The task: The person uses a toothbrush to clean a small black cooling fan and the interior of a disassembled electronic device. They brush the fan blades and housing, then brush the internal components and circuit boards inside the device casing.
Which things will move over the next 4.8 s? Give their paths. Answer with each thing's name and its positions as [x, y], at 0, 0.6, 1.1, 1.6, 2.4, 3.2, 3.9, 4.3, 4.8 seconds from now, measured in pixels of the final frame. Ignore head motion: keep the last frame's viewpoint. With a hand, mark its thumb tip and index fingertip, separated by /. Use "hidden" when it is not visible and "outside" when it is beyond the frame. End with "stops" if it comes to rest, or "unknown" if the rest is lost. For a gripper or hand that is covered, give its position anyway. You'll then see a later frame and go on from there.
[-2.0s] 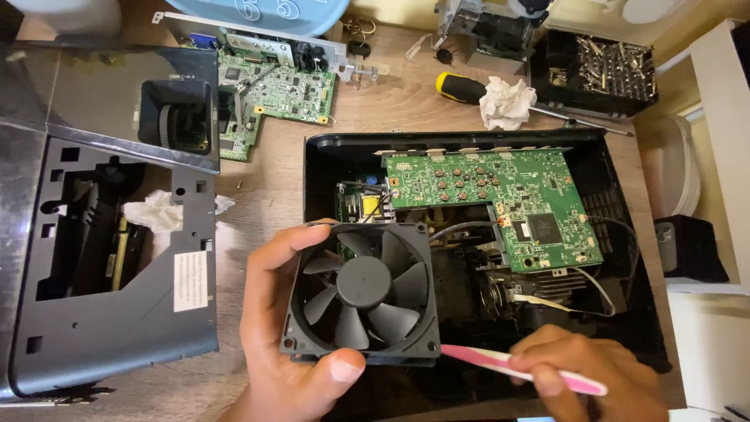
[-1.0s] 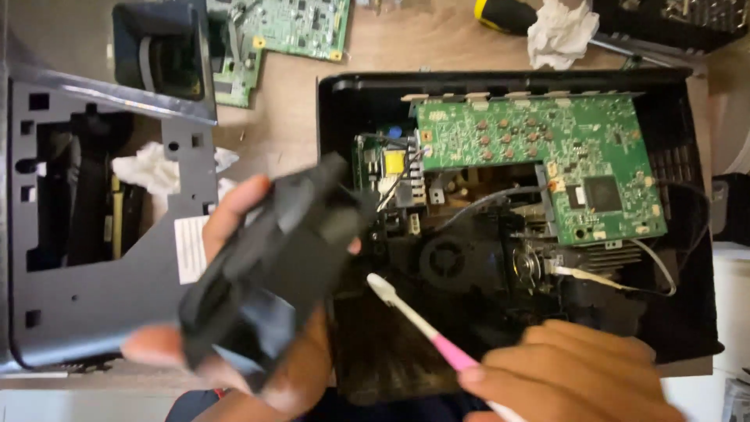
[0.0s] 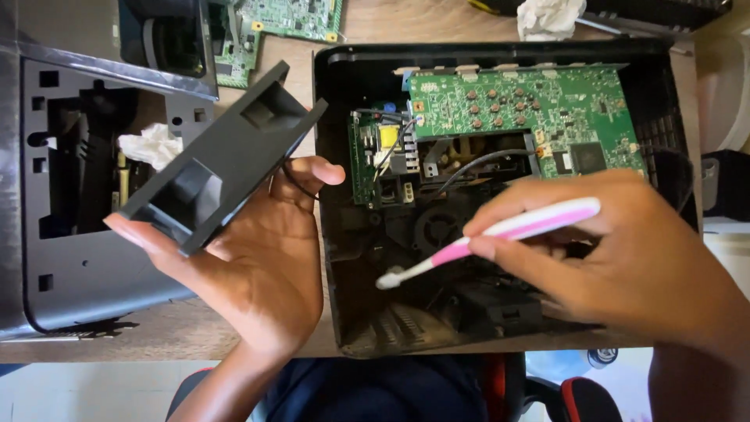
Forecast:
black cooling fan: [223, 159] [232, 155] [206, 156] [250, 100] [314, 19] [313, 5] [309, 2] [307, 7] [301, 4]
pink and white toothbrush: [486, 240] [493, 238] [485, 189] [478, 148] [456, 175] [462, 175] [448, 153] [461, 158] [486, 139]
open black device casing with circuit board: [498, 193] [498, 193] [500, 160] [502, 134] [508, 133] stops
left hand: [124, 228]/[268, 125] [150, 222]/[272, 121] [150, 176]/[269, 100] [263, 40]/[296, 32] [211, 20]/outside [205, 6]/outside [205, 6]/outside [203, 5]/outside [198, 13]/outside
right hand: [470, 250]/[462, 254] [475, 235]/[469, 244] unknown

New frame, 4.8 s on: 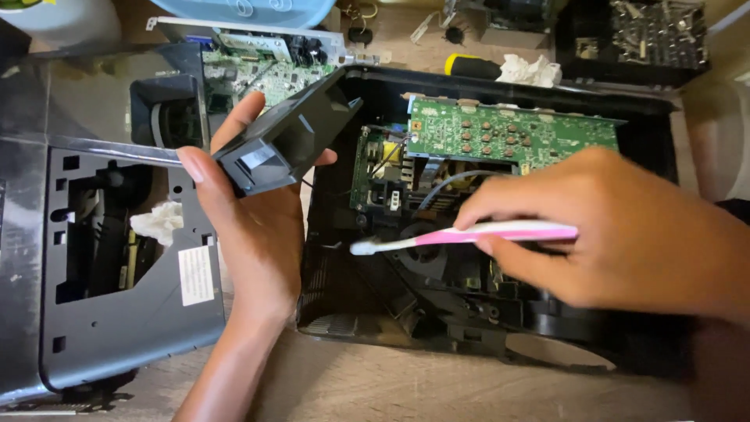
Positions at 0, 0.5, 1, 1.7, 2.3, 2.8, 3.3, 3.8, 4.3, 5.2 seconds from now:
black cooling fan: [287, 132] [254, 120] [239, 101] [243, 94] [238, 106] [257, 104] [280, 89] [280, 96] [268, 105] [269, 101]
pink and white toothbrush: [463, 236] [329, 199] [247, 199] [216, 193] [204, 222] [259, 214] [231, 189] [216, 201] [234, 212] [237, 192]
left hand: [193, 163]/[267, 100] [171, 160]/[296, 158] [170, 155]/[245, 218] [181, 151]/[243, 177] [230, 130]/[275, 165] [202, 155]/[266, 202] [178, 154]/[240, 211] [183, 151]/[250, 213] [183, 157]/[244, 212] [180, 143]/[246, 205]
right hand: [479, 247]/[463, 248] [318, 206]/[319, 223] [255, 236]/[275, 231] [238, 228]/[207, 188] [260, 251]/[229, 231] [269, 240]/[253, 221] [240, 241]/[234, 207] [235, 240]/[206, 198] [252, 245]/[250, 225] [252, 228]/[248, 203]

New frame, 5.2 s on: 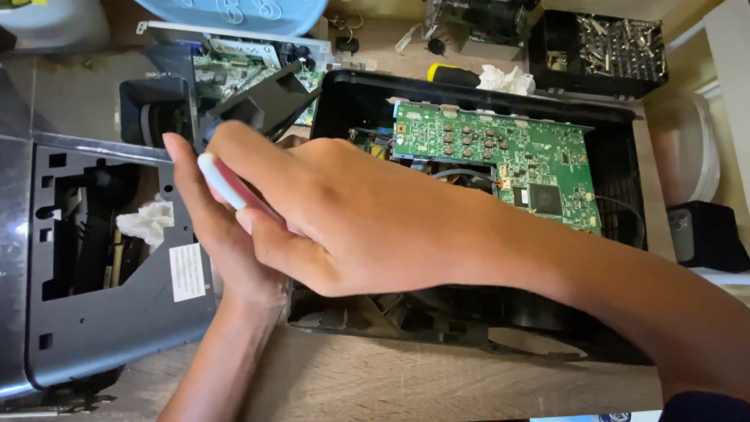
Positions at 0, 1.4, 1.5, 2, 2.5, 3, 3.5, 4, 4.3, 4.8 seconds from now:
black cooling fan: [260, 105] [261, 110] [267, 105] [263, 109] [288, 100] [282, 102] [287, 101] [282, 106] [284, 103] [268, 116]
pink and white toothbrush: [232, 188] [238, 196] [232, 186] [219, 197] [227, 174] [218, 187] [235, 164] [242, 193] [245, 191] [236, 200]
left hand: [174, 144]/[237, 204] [180, 144]/[239, 206] [181, 145]/[233, 204] [188, 150]/[243, 188] [213, 172]/[247, 186] [224, 160]/[248, 185] [186, 148]/[238, 193] [203, 138]/[250, 185] [206, 134]/[250, 180] [240, 133]/[258, 158]
right hand: [246, 222]/[243, 198] [255, 231]/[255, 206] [251, 225]/[252, 200] [242, 227]/[199, 173] [240, 217]/[216, 189] [243, 230]/[214, 190] [251, 212]/[240, 183] [257, 246]/[246, 210] [263, 240]/[244, 202] [253, 234]/[233, 206]

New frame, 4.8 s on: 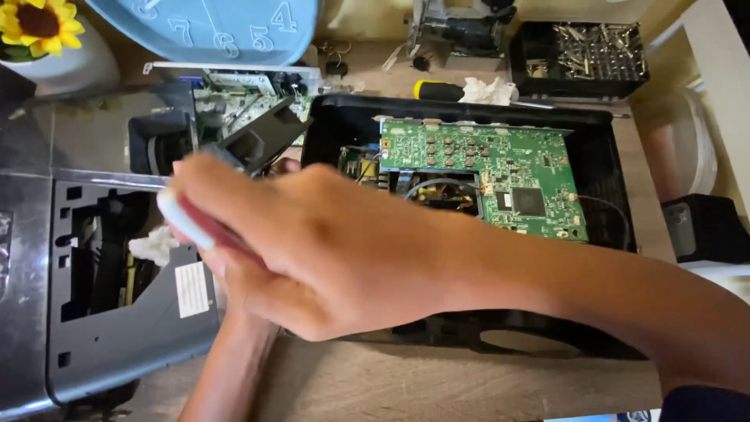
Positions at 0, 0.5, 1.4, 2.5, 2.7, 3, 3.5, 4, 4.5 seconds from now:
black cooling fan: [260, 137] [264, 134] [256, 143] [250, 144] [258, 141] [260, 145] [261, 153] stops
pink and white toothbrush: [197, 225] [207, 214] [202, 251] [202, 238] [179, 235] [165, 252] [162, 277] [166, 253] [138, 262]
left hand: [234, 155]/[253, 177] [241, 162]/[258, 185] [250, 157]/[265, 183] [178, 166]/[219, 233] [185, 178]/[229, 207] [214, 194]/[223, 150] [197, 122]/[219, 81] [199, 176]/[235, 131] [191, 180]/[244, 137]
right hand: [216, 255]/[192, 231] [229, 258]/[187, 203] [238, 289]/[177, 215] [219, 276]/[203, 257] [204, 274]/[179, 249] [182, 304]/[157, 261] [190, 314]/[152, 271] [199, 302]/[158, 254] [189, 301]/[151, 278]

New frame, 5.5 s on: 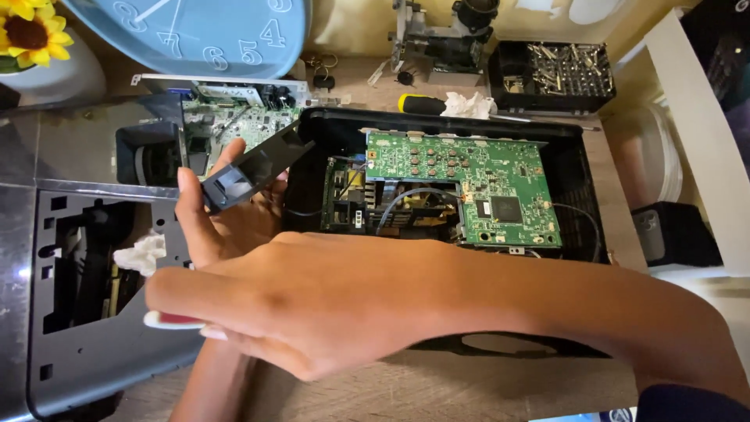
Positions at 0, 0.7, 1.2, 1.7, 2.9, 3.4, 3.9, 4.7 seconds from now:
pink and white toothbrush: [176, 320] [196, 286] [191, 329] [201, 304] [165, 293] [175, 274] [224, 287] [227, 295]
left hand: [183, 178]/[243, 143] [182, 177]/[223, 150] [184, 177]/[242, 142] [185, 173]/[244, 142] [190, 181]/[246, 150] [196, 176]/[252, 145] [187, 174]/[242, 139] [187, 172]/[242, 139]
right hand: [219, 343]/[178, 319] [234, 341]/[203, 298] [197, 375]/[212, 349] [213, 341]/[240, 338] [212, 348]/[220, 345] [217, 343]/[231, 342] [223, 326]/[245, 320] [220, 337]/[235, 334]

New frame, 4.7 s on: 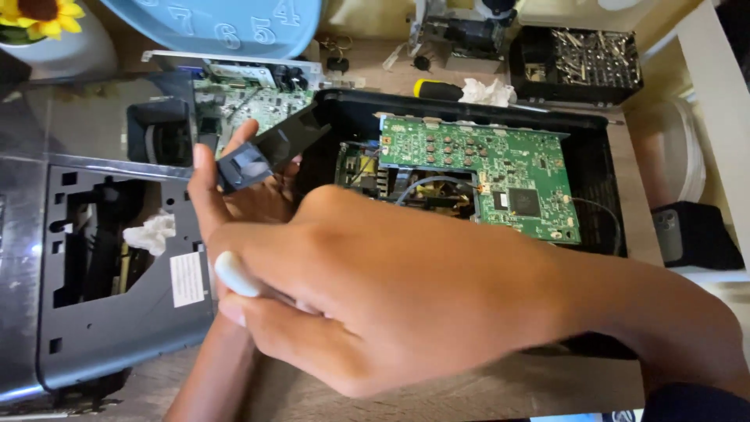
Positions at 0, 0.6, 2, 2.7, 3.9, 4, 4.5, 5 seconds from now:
pink and white toothbrush: [240, 277] [290, 319] [339, 307] [345, 329] [342, 299] [345, 303] [340, 300] [327, 315]
left hand: [199, 151]/[255, 121] [196, 159]/[254, 127] [200, 162]/[254, 134] [200, 161]/[251, 134] [197, 168]/[250, 137] [195, 173]/[249, 139] [197, 172]/[249, 141] [202, 169]/[252, 137]
right hand: [233, 319]/[246, 317] [274, 366]/[274, 337] [316, 346]/[308, 355] [330, 350]/[316, 367] [324, 324]/[318, 341] [313, 340]/[309, 349] [316, 328]/[298, 341] [307, 337]/[302, 352]

